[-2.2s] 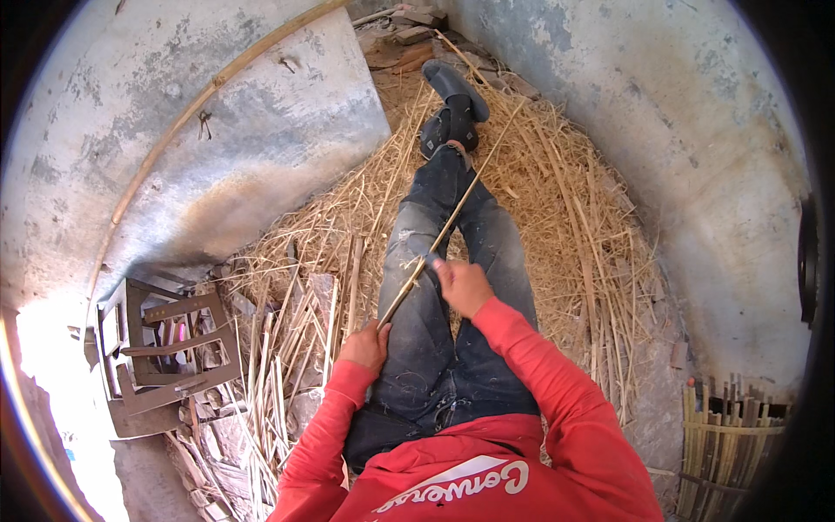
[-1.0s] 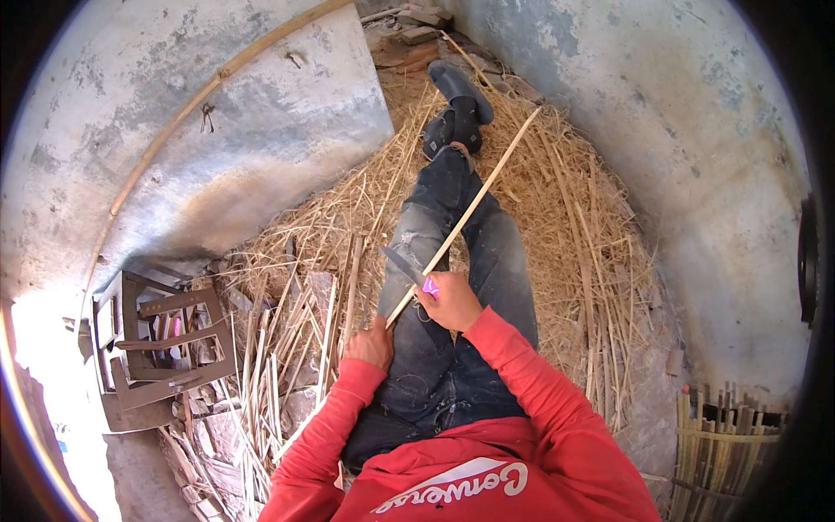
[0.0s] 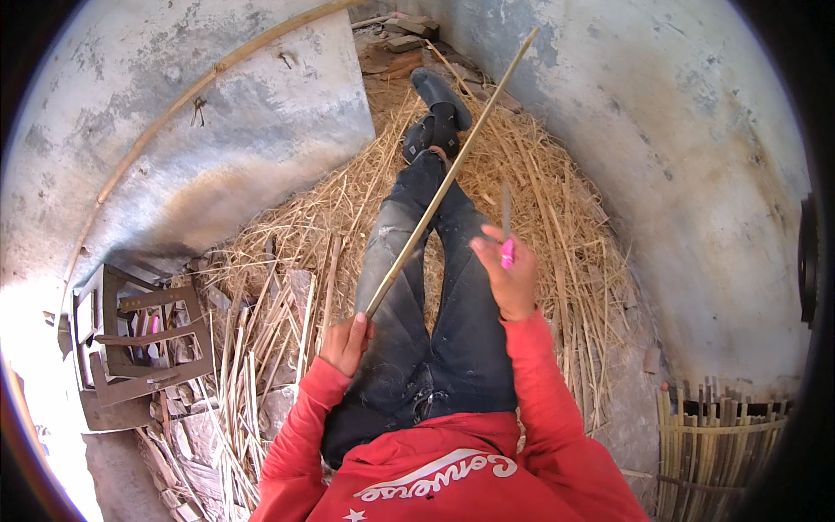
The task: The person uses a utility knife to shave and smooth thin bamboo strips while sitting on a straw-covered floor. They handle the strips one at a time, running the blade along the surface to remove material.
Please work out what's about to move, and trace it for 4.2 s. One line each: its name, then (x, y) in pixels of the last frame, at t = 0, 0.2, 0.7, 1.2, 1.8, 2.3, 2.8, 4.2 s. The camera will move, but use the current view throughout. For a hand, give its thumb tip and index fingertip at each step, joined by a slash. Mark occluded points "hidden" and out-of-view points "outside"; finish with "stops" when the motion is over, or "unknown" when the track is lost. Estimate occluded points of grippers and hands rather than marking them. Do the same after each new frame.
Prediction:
knife with pink handle: (506, 232) (484, 204) (523, 175) (628, 148) (764, 150) (590, 197) (609, 170) (679, 107)
long thin bamboo strip: (436, 202) (459, 184) (482, 156) (571, 114) (686, 131) (582, 95) (556, 54) (550, 61)
left hand: (360, 314)/(367, 340) (368, 307)/(373, 329) (396, 290)/(402, 299) (467, 234)/(460, 198) (457, 146)/(447, 98) (562, 13)/outside unknown
right hand: (477, 245)/(487, 228) (450, 220)/(460, 200) (472, 188)/(487, 159) (582, 129)/(581, 101) (744, 115)/(740, 99) (575, 174)/(575, 171) (583, 182)/(589, 158) (679, 157)/(685, 77)

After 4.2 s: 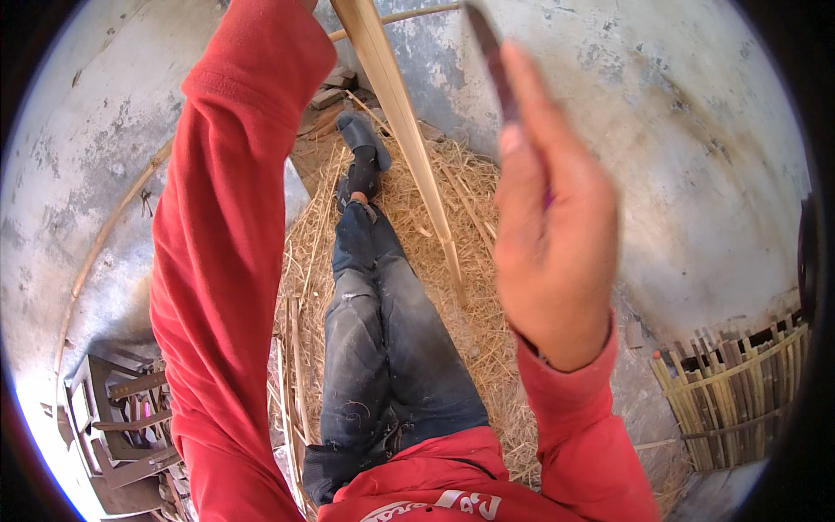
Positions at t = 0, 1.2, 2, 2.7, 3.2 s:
knife with pink handle: (505, 98) (439, 117) (395, 42) (455, 138) (451, 113)
long thin bamboo strip: (395, 104) (387, 70) (364, 88) (397, 72) (407, 82)
right hand: (518, 147)/(506, 65) (463, 154)/(448, 101) (441, 103)/(425, 31) (474, 168)/(450, 109) (468, 153)/(453, 86)

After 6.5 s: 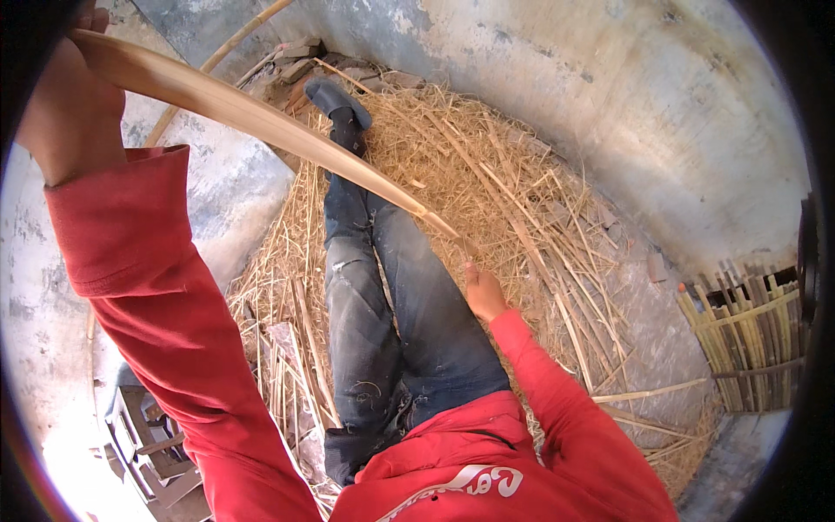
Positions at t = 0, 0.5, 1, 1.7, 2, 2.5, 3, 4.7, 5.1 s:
knife with pink handle: (470, 261) (456, 251) (467, 250) (489, 283) (472, 246) (459, 209) (464, 197) (424, 123) (406, 137)
long thin bamboo strip: hidden hidden (255, 166) (210, 227) (277, 320) (312, 340) (369, 330) (409, 160) (387, 200)
right hand: (465, 254)/(468, 278) (452, 251)/(453, 274) (462, 248)/(462, 260) (484, 280)/(490, 289) (449, 237)/(449, 251) (420, 218)/(432, 227) (426, 211)/(444, 222) (391, 154)/(413, 156) (388, 157)/(413, 159)

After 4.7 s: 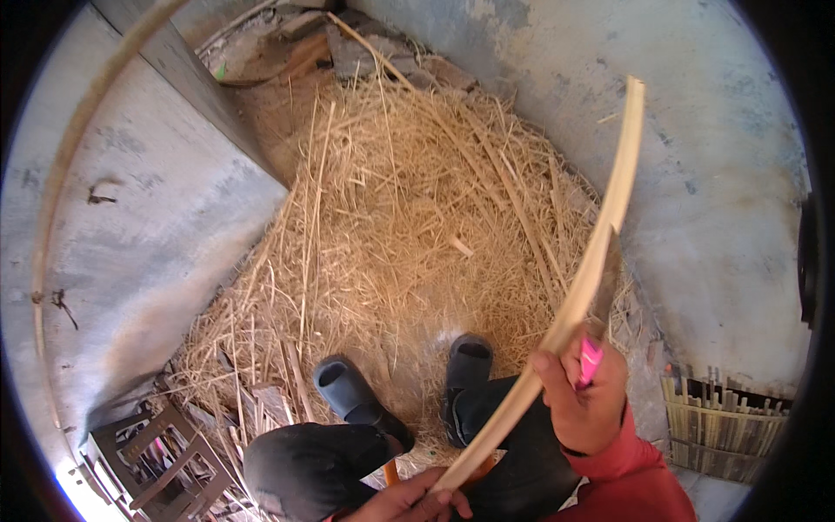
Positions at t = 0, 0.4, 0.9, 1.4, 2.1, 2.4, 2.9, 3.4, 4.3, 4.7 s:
knife with pink handle: (599, 320) (574, 349) (628, 414) (634, 328) (462, 507) (549, 477) (483, 465) (494, 431) (500, 446) (581, 309)
long thin bamboo strip: (548, 355) (509, 416) (509, 469) (507, 443) (490, 461) (494, 458) (498, 449) (478, 470) (484, 472) (478, 490)
left hand: (452, 518)/(467, 473) (434, 498)/(444, 473) (442, 509)/(450, 474) (450, 495)/(451, 486) (454, 496)/(458, 495) (475, 483)/(477, 482) (479, 471)/(477, 477) (470, 486)/(466, 495) (482, 482)/(481, 489) (452, 519)/outside
right hand: (533, 351)/(568, 374) (538, 376)/(566, 377) (613, 437)/(615, 405) (628, 348)/(644, 313) (485, 510)/(469, 494) (551, 493)/(546, 473) (489, 484)/(515, 464) (513, 445)/(538, 422) (513, 460)/(534, 441) (590, 332)/(589, 332)

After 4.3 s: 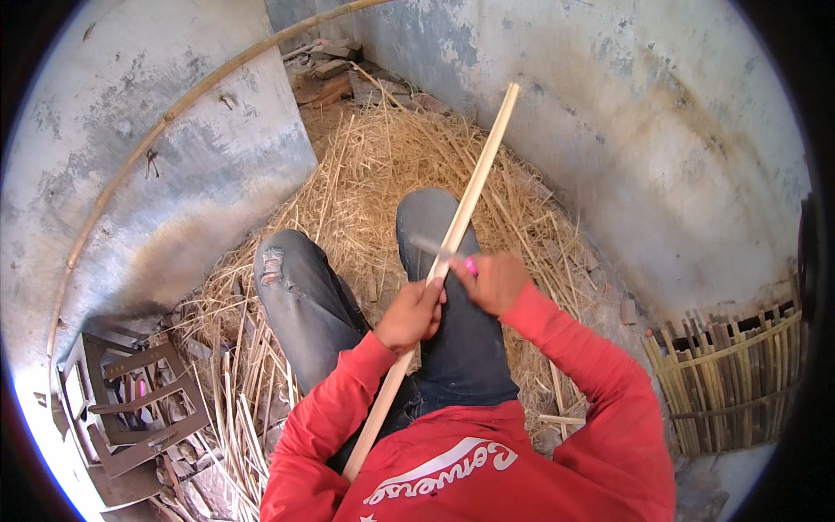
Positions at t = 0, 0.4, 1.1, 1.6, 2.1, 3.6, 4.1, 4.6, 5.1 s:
knife with pink handle: (450, 256) (494, 176) (485, 200) (498, 208) (531, 177) (484, 213) (453, 245) (498, 206) (466, 246)
long thin bamboo strip: (438, 270) (435, 285) (430, 288) (448, 267) (448, 257) (425, 286) (433, 270) (442, 260) (441, 262)
left hand: (439, 281)/(441, 305) (416, 332)/(415, 358) (415, 325)/(423, 334) (426, 310)/(428, 298) (407, 313)/(407, 295) (376, 367)/(373, 344) (391, 339)/(388, 316) (391, 330)/(391, 308) (394, 325)/(395, 303)
right hand: (459, 257)/(483, 273) (500, 182)/(514, 206) (493, 209)/(494, 222) (509, 214)/(508, 207) (536, 185)/(535, 167) (493, 226)/(486, 204) (478, 248)/(469, 232) (495, 239)/(488, 219) (485, 256)/(475, 232)

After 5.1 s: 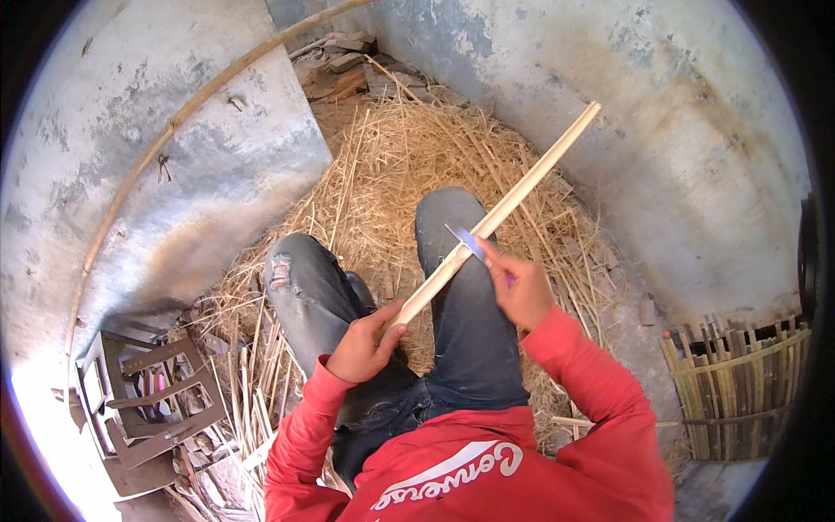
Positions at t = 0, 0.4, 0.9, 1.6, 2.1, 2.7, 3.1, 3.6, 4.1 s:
knife with pink handle: (478, 249) (482, 240) (482, 233) (501, 206) (461, 255) (526, 190) (526, 189) (467, 248) (539, 200)
long thin bamboo strip: (451, 265) (455, 260) (455, 261) (440, 282) (446, 280) (441, 287) (430, 293) (444, 281) (436, 291)
left hand: (403, 329)/(405, 306) (406, 328)/(407, 306) (407, 332)/(405, 315) (383, 363)/(378, 353) (410, 336)/(407, 331) (375, 359)/(373, 349) (367, 364)/(366, 346) (389, 351)/(388, 334) (375, 361)/(368, 360)
right hand: (497, 260)/(487, 235) (495, 259)/(486, 237) (499, 247)/(490, 225) (509, 217)/(504, 194) (478, 271)/(469, 244) (534, 206)/(533, 181) (535, 203)/(534, 179) (481, 265)/(471, 242) (547, 209)/(545, 227)

